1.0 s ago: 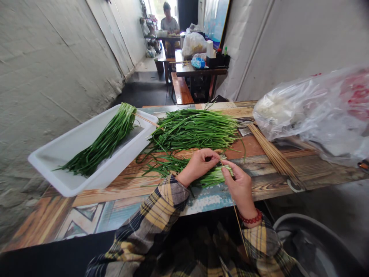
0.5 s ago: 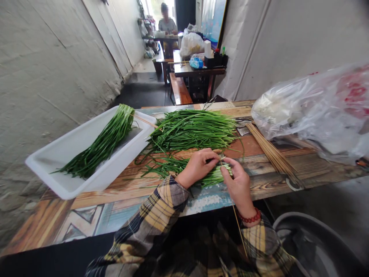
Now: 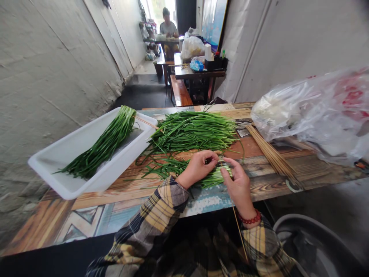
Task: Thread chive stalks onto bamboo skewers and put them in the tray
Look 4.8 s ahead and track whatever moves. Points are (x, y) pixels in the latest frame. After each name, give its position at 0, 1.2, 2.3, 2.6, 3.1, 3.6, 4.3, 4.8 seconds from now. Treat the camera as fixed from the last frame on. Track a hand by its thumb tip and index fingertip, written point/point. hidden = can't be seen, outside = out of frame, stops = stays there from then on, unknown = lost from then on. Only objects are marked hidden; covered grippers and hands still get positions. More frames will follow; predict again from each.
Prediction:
bamboo skewer threaded with chives: (214, 177) (217, 175) (204, 177) (206, 177) (210, 176) (209, 177) (212, 181) (214, 180)
left hand: (217, 160)/(219, 163) (219, 166)/(222, 169) (195, 150)/(197, 149) (212, 141)/(213, 141) (215, 138)/(216, 138) (215, 140)/(215, 141) (207, 145)/(213, 144) (222, 142)/(225, 141)
right hand: (222, 169)/(224, 160) (229, 167)/(224, 163) (219, 171)/(218, 170) (218, 170)/(217, 170) (219, 169)/(217, 169) (219, 169)/(217, 169) (232, 175)/(229, 174) (230, 174)/(229, 173)

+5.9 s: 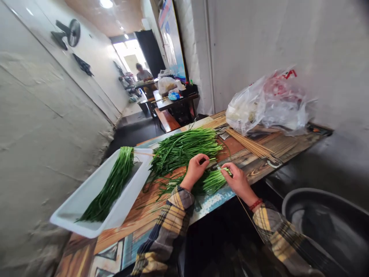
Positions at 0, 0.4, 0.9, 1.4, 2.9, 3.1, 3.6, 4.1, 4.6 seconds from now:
single chive stalk: (205, 162) (200, 162) (210, 165) (213, 166) (214, 166) hidden hidden hidden hidden
single chive stalk: hidden hidden hidden hidden hidden hidden hidden (199, 172) (214, 164)
left hand: (209, 162)/(209, 162) (202, 159)/(202, 161) (211, 165)/(214, 167) (214, 166)/(215, 168) (215, 169)/(218, 171) (215, 171)/(220, 172) (196, 165)/(197, 166) (194, 175)/(195, 179) (212, 165)/(213, 167)

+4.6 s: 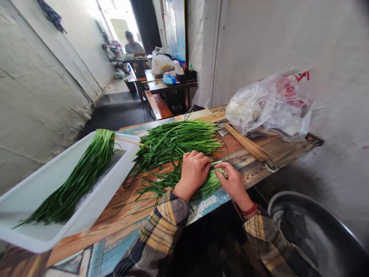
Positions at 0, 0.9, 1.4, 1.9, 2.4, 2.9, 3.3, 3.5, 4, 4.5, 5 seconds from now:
left hand: (210, 164)/(211, 166) (211, 166)/(214, 166) (210, 167)/(214, 167) (210, 167)/(213, 167) (212, 169)/(217, 169) (197, 155)/(201, 154) (205, 160)/(206, 162) (205, 161)/(205, 163) (210, 165)/(212, 166) stops

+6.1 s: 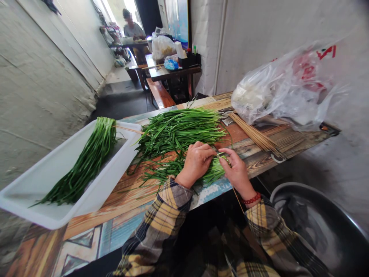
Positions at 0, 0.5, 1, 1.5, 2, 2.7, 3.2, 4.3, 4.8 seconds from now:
left hand: (213, 156)/(217, 157) (212, 159)/(219, 160) (197, 143)/(201, 139) (206, 145)/(207, 147) (205, 145)/(205, 147) (211, 154)/(213, 154) (212, 155)/(215, 156) (211, 156)/(215, 157) (212, 157)/(215, 159)
right hand: (221, 159)/(219, 151) (221, 159)/(221, 156) (223, 157)/(221, 158) (222, 156)/(219, 159) stops

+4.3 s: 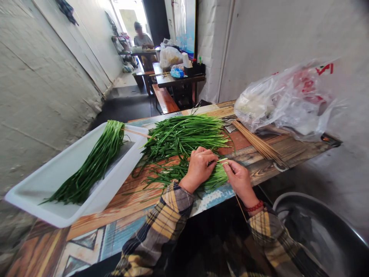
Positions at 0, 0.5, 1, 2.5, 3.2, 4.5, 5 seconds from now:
bamboo skewer threaded with chives: (217, 176) (217, 176) (217, 176) (217, 177) (216, 178) (213, 180) (206, 177)
left hand: (215, 162)/(219, 163) (216, 163)/(219, 164) (214, 163)/(219, 164) (218, 164)/(218, 168) (218, 166)/(219, 169) (218, 165)/(220, 167) (198, 151)/(195, 155)
right hand: (224, 165)/(220, 164) (224, 165)/(221, 164) (224, 165)/(223, 159) (227, 159)/(227, 163) (225, 161)/(227, 165) (220, 165)/(219, 162) (221, 165)/(218, 165)

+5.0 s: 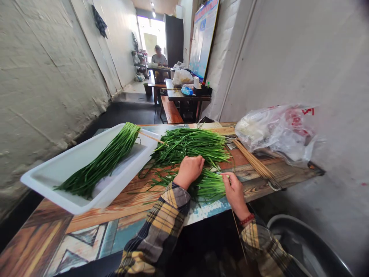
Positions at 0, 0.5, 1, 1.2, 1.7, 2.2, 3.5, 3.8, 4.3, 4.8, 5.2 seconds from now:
bamboo skewer threaded with chives: (210, 185) (210, 184) (212, 182) (209, 184) (210, 183) (212, 183) (217, 186) (218, 188) stops
single chive stalk: hidden hidden hidden hidden hidden (214, 154) (223, 170) (224, 172) stops
left hand: (205, 160)/(201, 164) (197, 156)/(199, 152) (194, 151)/(195, 144) (195, 143)/(194, 138) (204, 142)/(201, 141) (213, 153)/(216, 154) (222, 170)/(223, 171) (221, 171)/(225, 172) (220, 173)/(223, 175) stops

